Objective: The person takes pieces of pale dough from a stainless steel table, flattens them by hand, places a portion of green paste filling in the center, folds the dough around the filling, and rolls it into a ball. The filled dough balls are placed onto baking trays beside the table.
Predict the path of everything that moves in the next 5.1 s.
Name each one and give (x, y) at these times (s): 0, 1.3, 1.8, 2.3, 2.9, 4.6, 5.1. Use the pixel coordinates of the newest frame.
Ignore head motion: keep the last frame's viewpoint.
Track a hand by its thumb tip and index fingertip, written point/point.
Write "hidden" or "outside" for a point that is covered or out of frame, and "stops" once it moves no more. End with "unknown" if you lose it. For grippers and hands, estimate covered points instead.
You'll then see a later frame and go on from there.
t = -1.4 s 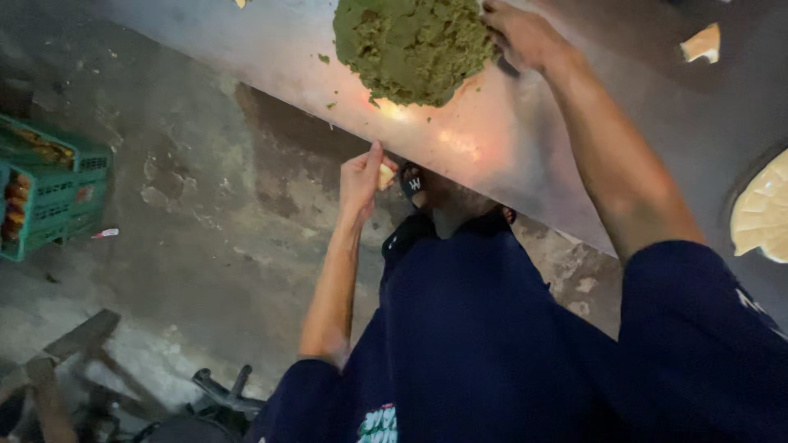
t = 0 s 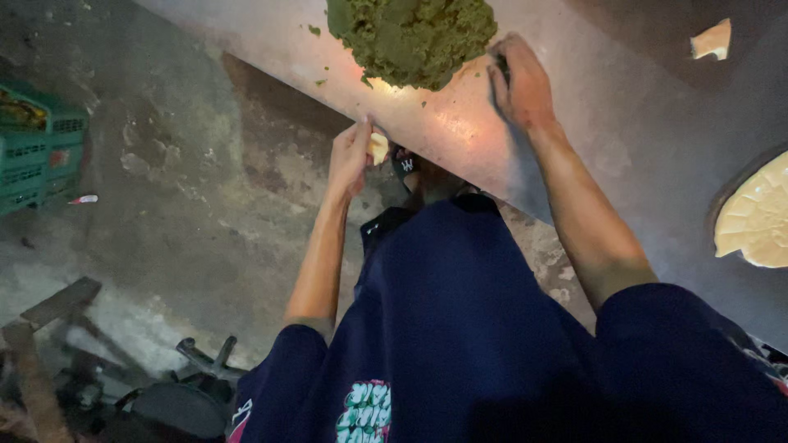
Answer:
pale dough piece: (378, 148) (327, 148) (357, 104) (546, 113) (566, 144) (642, 180) (637, 178)
pale dough piece: (712, 41) (712, 41) (712, 41) (712, 41) (712, 41) (688, 70) (486, 158)
left hand: (368, 114)/(381, 133) (324, 138)/(320, 127) (353, 98)/(357, 79) (543, 111)/(551, 79) (571, 146)/(574, 125) (724, 80)/(744, 63) (492, 160)/(507, 147)
right hand: (495, 69)/(496, 52) (294, 70)/(293, 65) (370, 113)/(352, 100) (558, 127)/(565, 105) (575, 136)/(581, 123) (647, 179)/(653, 164) (650, 149)/(657, 130)

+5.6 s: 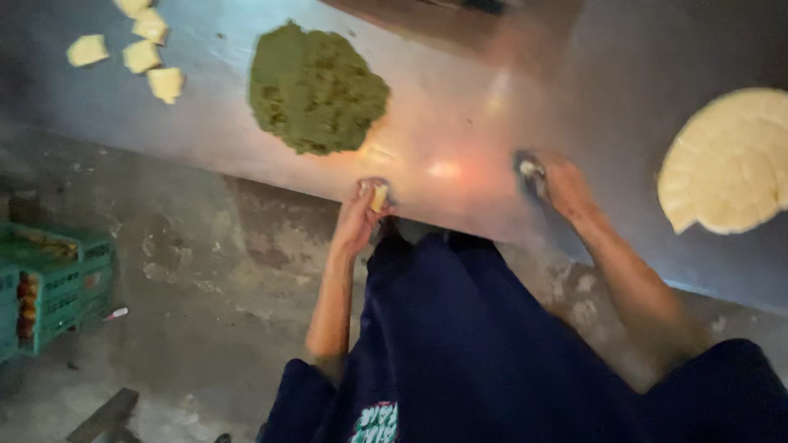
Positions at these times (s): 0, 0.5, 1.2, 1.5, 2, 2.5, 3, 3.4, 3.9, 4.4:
pale dough piece: (528, 169) (518, 80) outside outside outside hidden hidden hidden hidden hidden
pale dough piece: (379, 197) (316, 190) (300, 135) (312, 122) (313, 124) (343, 61) (416, 75) (362, 69) (359, 63) (342, 72)
small portion of green paste: hidden hidden hidden (377, 59) (372, 53) (358, 55) (417, 73) (363, 74) (354, 64) (347, 77)
left hand: (367, 182)/(379, 180) (297, 177)/(304, 169) (255, 88)/(284, 117) (288, 121)/(302, 107) (298, 114)/(309, 108) (314, 33)/(335, 43) (414, 64)/(419, 46) (372, 70)/(366, 44) (348, 60)/(349, 39) (339, 78)/(336, 56)

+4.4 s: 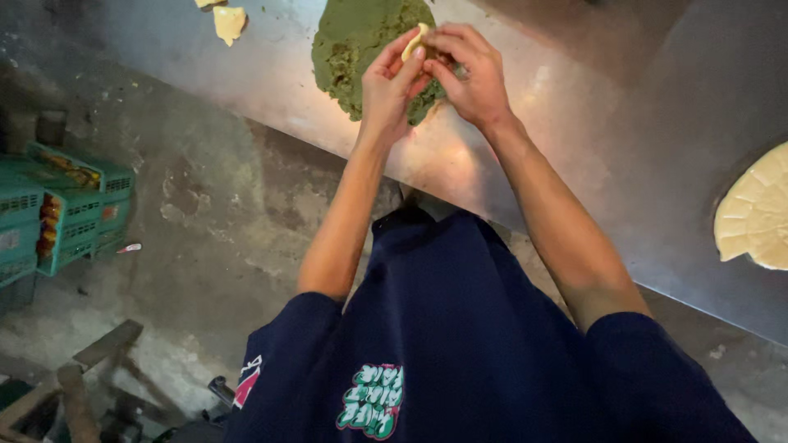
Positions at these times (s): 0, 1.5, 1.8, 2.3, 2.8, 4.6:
pale dough piece: (416, 43) (577, 174) (573, 170) (580, 168) (568, 176) outside
left hand: (417, 49)/(415, 25) (585, 170)/(595, 153) (578, 167)/(589, 152) (584, 173)/(596, 151) (569, 178)/(580, 124) (386, 107)/(394, 102)
right hand: (431, 63)/(436, 41) (591, 170)/(598, 155) (589, 162)/(592, 156) (594, 163)/(598, 150) (585, 168)/(590, 153) unknown

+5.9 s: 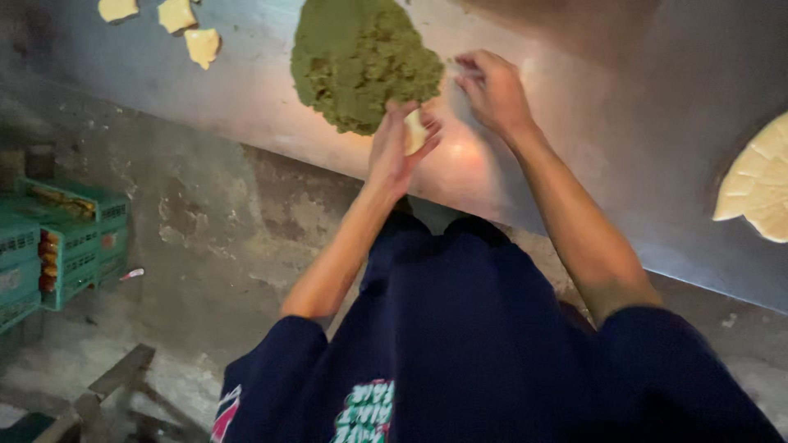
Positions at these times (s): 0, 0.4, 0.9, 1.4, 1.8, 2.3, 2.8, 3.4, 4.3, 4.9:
pale dough piece: (415, 129) (342, 126) (355, 140) (424, 72) (518, 93) (545, 149) (546, 152) (547, 152) (571, 158) (566, 167)
left hand: (396, 107)/(417, 106) (336, 117)/(347, 105) (333, 91)/(351, 130) (410, 74)/(414, 60) (512, 100)/(523, 74) (542, 145)/(547, 130) (550, 151)/(558, 134) (544, 142)/(554, 119) (530, 157)/(540, 145) (545, 170)/(560, 147)
right hand: (461, 77)/(462, 57) (433, 72)/(431, 56) (437, 65)/(440, 50) (441, 86)/(438, 71) (521, 102)/(526, 83) (548, 140)/(552, 134) (545, 154)/(553, 140) (548, 152)/(550, 133) (573, 154)/(571, 143) (579, 103)/(602, 66)

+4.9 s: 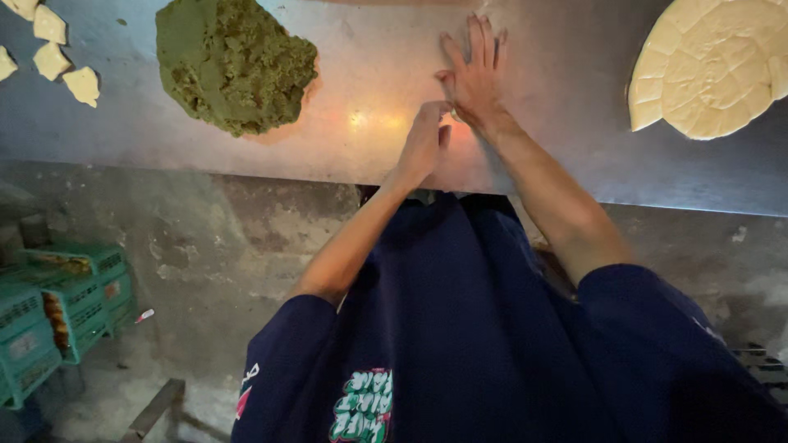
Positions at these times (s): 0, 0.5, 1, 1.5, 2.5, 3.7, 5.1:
pale dough piece: (457, 114) (442, 110) (367, 11) outside stops
pale dough piece: hidden hidden hidden hidden (295, 129) (285, 132) (427, 72)
left hand: (449, 123)/(453, 96) (396, 124)/(411, 106) (238, 152)/(243, 145) (404, 103)/(416, 97) (273, 117)/(298, 108) (256, 98)/(289, 122) (426, 77)/(427, 53)
right hand: (445, 46)/(453, 0) (421, 90)/(411, 58) unknown

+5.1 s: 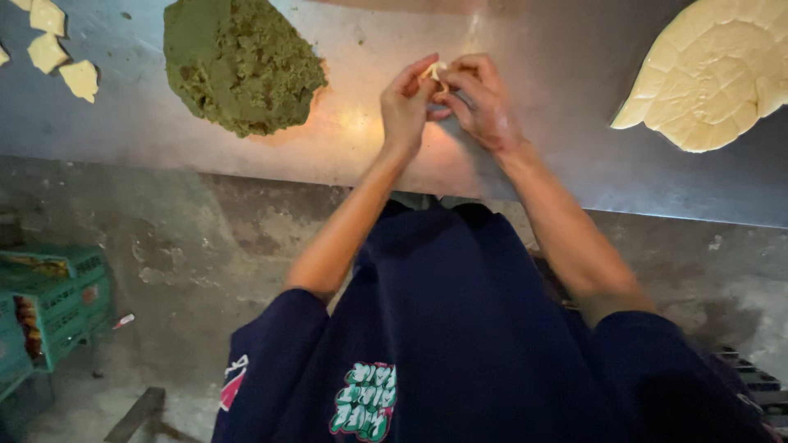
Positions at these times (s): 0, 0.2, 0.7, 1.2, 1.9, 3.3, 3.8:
pale dough piece: (436, 78) (446, 115) (446, 116) (445, 111) (584, 174) (526, 136) (520, 120)
pale dough piece: hidden hidden hidden hidden (644, 120) (331, 149) (361, 161)
left hand: (433, 83)/(435, 59) (445, 115)/(442, 93) (442, 110)/(448, 96) (429, 129)/(427, 75) (657, 127)/(651, 99) (339, 152)/(321, 142) (368, 162)/(350, 156)
right hand: (443, 94)/(443, 78) (449, 102)/(443, 88) (448, 110)/(450, 101) (443, 116)/(443, 104) (588, 177)/(590, 166) (531, 136)/(529, 124) (520, 118)/(525, 110)

